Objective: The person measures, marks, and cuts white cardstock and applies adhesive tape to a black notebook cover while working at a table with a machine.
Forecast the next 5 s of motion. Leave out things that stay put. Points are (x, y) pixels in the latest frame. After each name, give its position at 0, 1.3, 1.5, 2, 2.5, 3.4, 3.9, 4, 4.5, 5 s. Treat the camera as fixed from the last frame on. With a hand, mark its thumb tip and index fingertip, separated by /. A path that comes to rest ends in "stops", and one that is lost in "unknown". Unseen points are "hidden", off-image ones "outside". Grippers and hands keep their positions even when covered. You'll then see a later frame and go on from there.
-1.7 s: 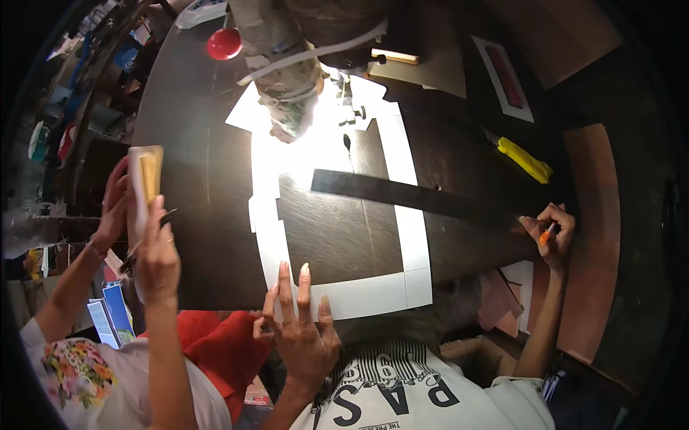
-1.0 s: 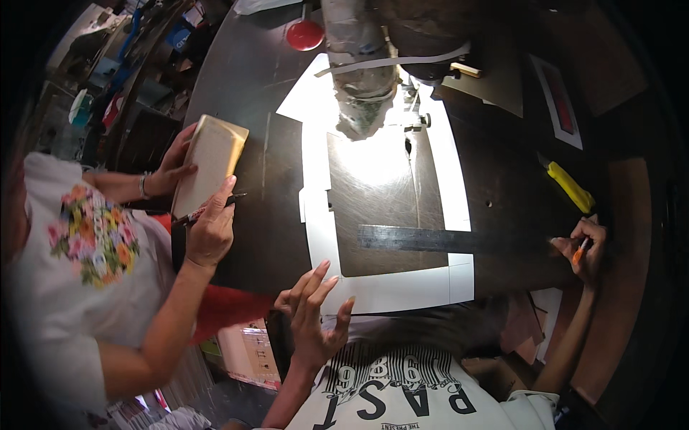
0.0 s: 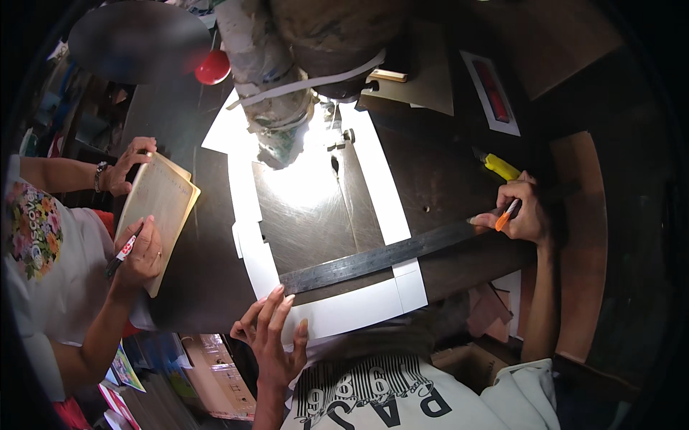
white cardstock frame: (321, 220) (327, 228) (336, 233) (330, 216) (328, 217) (300, 243) stops
steel ruler: (431, 242) (441, 157) (454, 164) (449, 174) (449, 174) (449, 174) (405, 250) (392, 258) (386, 255) (407, 244)
orange and white pen: (507, 214) (526, 219) (523, 211) (483, 217) (471, 206) (576, 204) (511, 223) (495, 224) (488, 216) (475, 228)
left hand: (300, 324)/(287, 302) (335, 336)/(317, 305) (353, 344)/(328, 319) (384, 325)/(361, 299) (356, 319)/(363, 332) (273, 356)/(294, 362) (247, 337)/(237, 336) (237, 300)/(227, 295) (275, 305)/(260, 286) (261, 308)/(247, 290)
right hand: (480, 223)/(510, 210) (504, 213)/(525, 215) (501, 205)/(521, 203) (499, 202)/(464, 211) (443, 226)/(435, 224) (558, 198)/(558, 202) (485, 223)/(501, 201) (469, 226)/(489, 204) (460, 219)/(477, 191) (445, 236)/(484, 222)

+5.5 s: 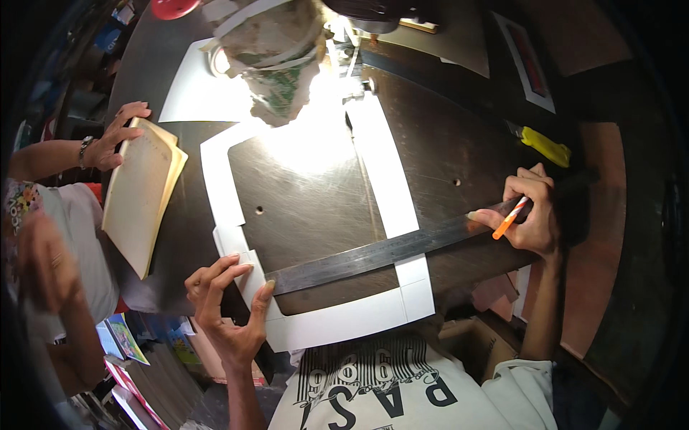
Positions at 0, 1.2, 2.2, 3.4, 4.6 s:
white cardstock frame: (312, 217) (312, 217) (333, 194) (351, 208) (350, 213)
steel ruler: (433, 238) (456, 183) (498, 141) (480, 128) (463, 227)
orange and white pen: (511, 216) (545, 194) (473, 209) (551, 162) (514, 226)
left hand: (262, 289)/(246, 271) (258, 296)/(232, 262) (350, 288)/(293, 254) (303, 298)/(276, 261) (294, 276)/(272, 262)
right hand: (482, 219)/(516, 208) (519, 184)/(545, 198) (419, 233)/(427, 226) (539, 179)/(548, 166) (481, 213)/(512, 213)

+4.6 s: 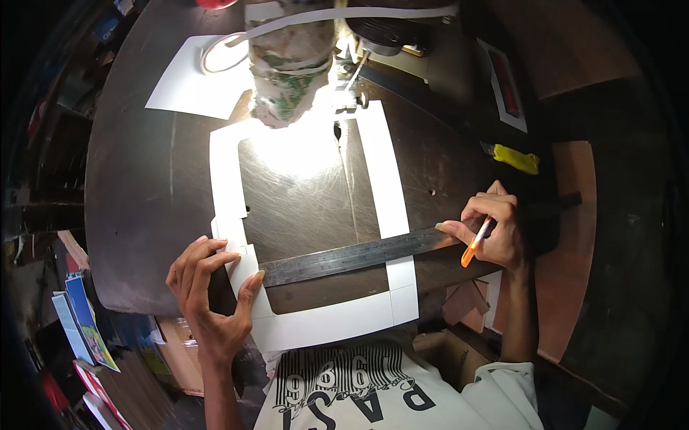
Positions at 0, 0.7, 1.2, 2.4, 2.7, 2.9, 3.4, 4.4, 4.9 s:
white cardstock frame: (312, 220) (286, 207) (286, 207) (285, 211) (285, 211) (285, 214) (267, 217) (268, 207) (268, 207)
steel ruler: (425, 241) (471, 156) (456, 154) (456, 154) (456, 154) (456, 154) (456, 154) (414, 235) (412, 232)
orange and white pen: (477, 241) (531, 202) (435, 239) (432, 231) (433, 231) (473, 205) (522, 180) (477, 219) (475, 213)
left hand: (255, 278)/(234, 261) (272, 300)/(227, 242) (319, 301)/(236, 263) (320, 299)/(233, 264) (320, 301)/(233, 264) (305, 301)/(223, 265) (240, 284)/(176, 233) (277, 287)/(262, 277) (281, 291)/(263, 281)
right hand: (444, 228)/(475, 228) (512, 182)/(520, 188) (382, 257)/(388, 238) (373, 246)/(376, 240) (371, 245)/(378, 238) (440, 208)/(431, 209) (507, 182)/(515, 176) (443, 212)/(471, 205) (441, 211)/(472, 208)

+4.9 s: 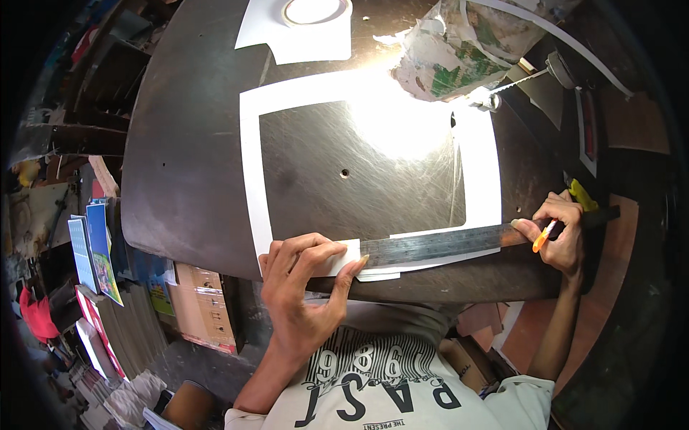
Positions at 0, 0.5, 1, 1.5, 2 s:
white cardstock frame: (368, 174) (368, 174) (363, 186) (171, 200) (148, 26)
steel ruler: (493, 236) (517, 223) (534, 214) (553, 221) (544, 193)
orange and white pen: (545, 234) (567, 246) (582, 255) (572, 253) (570, 226)
left hand: (354, 265)/(342, 250) (353, 262)/(342, 250) (333, 290)/(327, 256) (200, 295)/(158, 277) (210, 32)/(175, 41)

